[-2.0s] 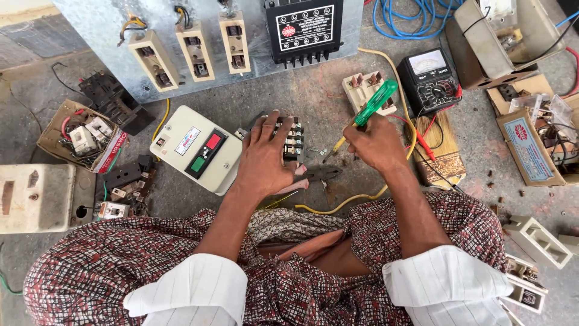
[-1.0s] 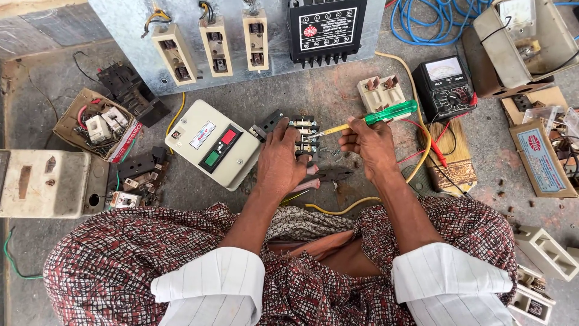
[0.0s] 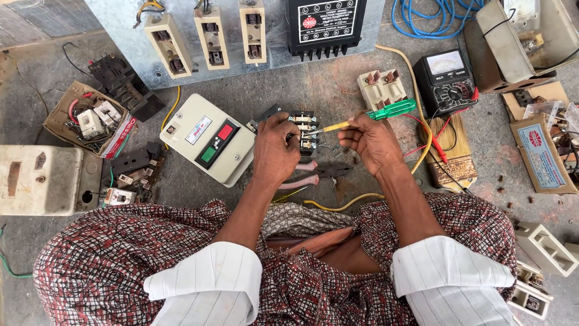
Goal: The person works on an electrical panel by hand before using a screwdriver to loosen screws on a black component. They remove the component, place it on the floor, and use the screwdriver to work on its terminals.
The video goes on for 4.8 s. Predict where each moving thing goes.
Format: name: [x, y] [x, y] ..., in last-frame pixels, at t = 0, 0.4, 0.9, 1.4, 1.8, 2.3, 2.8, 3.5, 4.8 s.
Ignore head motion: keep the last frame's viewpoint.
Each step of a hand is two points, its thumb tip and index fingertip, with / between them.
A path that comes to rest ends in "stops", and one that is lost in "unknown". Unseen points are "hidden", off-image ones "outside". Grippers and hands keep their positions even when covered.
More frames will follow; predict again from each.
right hand: [354, 120]/[352, 121] [356, 118]/[352, 122] [357, 115]/[360, 116] [353, 116]/[354, 115] [353, 116]/[355, 114] [355, 116]/[359, 113] [350, 118]/[355, 114] [350, 118]/[355, 115] [353, 116]/[359, 112]

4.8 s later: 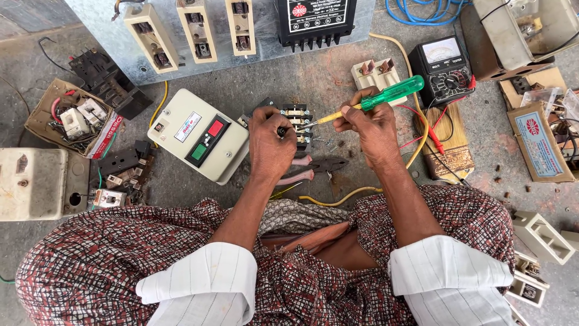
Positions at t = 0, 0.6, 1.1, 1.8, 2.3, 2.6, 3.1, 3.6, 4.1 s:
green-handled screwdriver with yellow shaft: [365, 105] [369, 103] [367, 104] [361, 106] [367, 105] [372, 104] [377, 102] [399, 100] [379, 98]
left hand: [288, 134]/[291, 132] [287, 134]/[290, 132] [288, 133]/[291, 130] [289, 133]/[292, 129] [289, 133]/[292, 129] [285, 132]/[289, 123] [299, 136]/[302, 132] [338, 147]/[332, 146] [267, 130]/[271, 113]
right hand: [347, 108]/[352, 103] [349, 107]/[355, 103] [348, 109]/[353, 104] [343, 111]/[348, 106] [348, 108]/[353, 102] [353, 107]/[359, 104] [360, 105]/[366, 100] [381, 98]/[386, 96] [364, 97]/[365, 98]

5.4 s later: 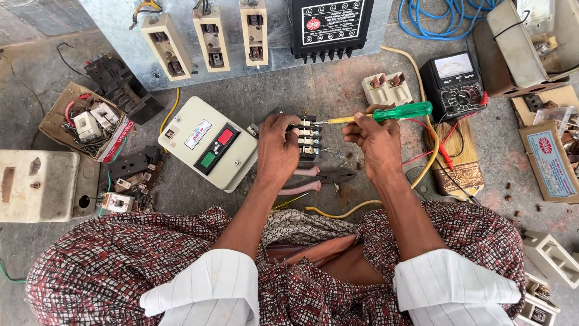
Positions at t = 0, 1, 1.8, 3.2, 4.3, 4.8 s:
green-handled screwdriver with yellow shaft: [375, 116] [375, 113] [348, 104] [375, 115] stops
left hand: [293, 132]/[297, 122] [292, 126]/[297, 125] [285, 125]/[293, 108] [299, 143]/[298, 129] [299, 132]/[300, 131] [296, 132]/[298, 130]
right hand: [359, 115]/[366, 111] [362, 111]/[364, 115] [347, 123]/[343, 114] [362, 109]/[364, 114] [367, 111]/[367, 111] [364, 111]/[362, 114]

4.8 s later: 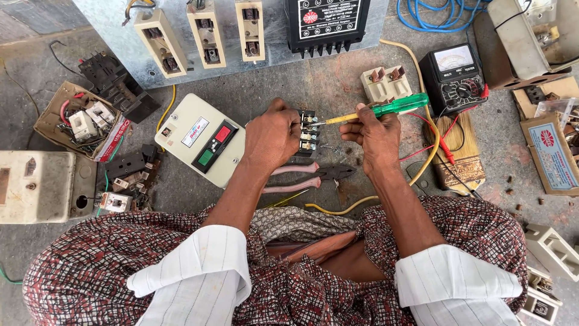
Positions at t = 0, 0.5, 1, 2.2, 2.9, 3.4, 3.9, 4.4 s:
green-handled screwdriver with yellow shaft: [375, 111] [376, 111] [377, 110] [376, 109] [394, 103] [425, 104] [421, 103] [379, 115]
small metal contact strip: hidden hidden hidden hidden [298, 111] [322, 125] [343, 138] [343, 138]
left hand: [292, 128]/[295, 127] [291, 128]/[293, 124] [293, 131]/[294, 127] [281, 131]/[287, 114] [286, 116]/[286, 110] [355, 140]/[356, 137] [319, 132]/[343, 112] [285, 146]/[288, 134]
right hand: [361, 106]/[359, 110] [363, 106]/[362, 109] [364, 106]/[363, 107] [361, 105]/[362, 105] [385, 96]/[388, 96] [412, 97]/[418, 98] [413, 94]/[414, 94] [365, 109]/[370, 111]

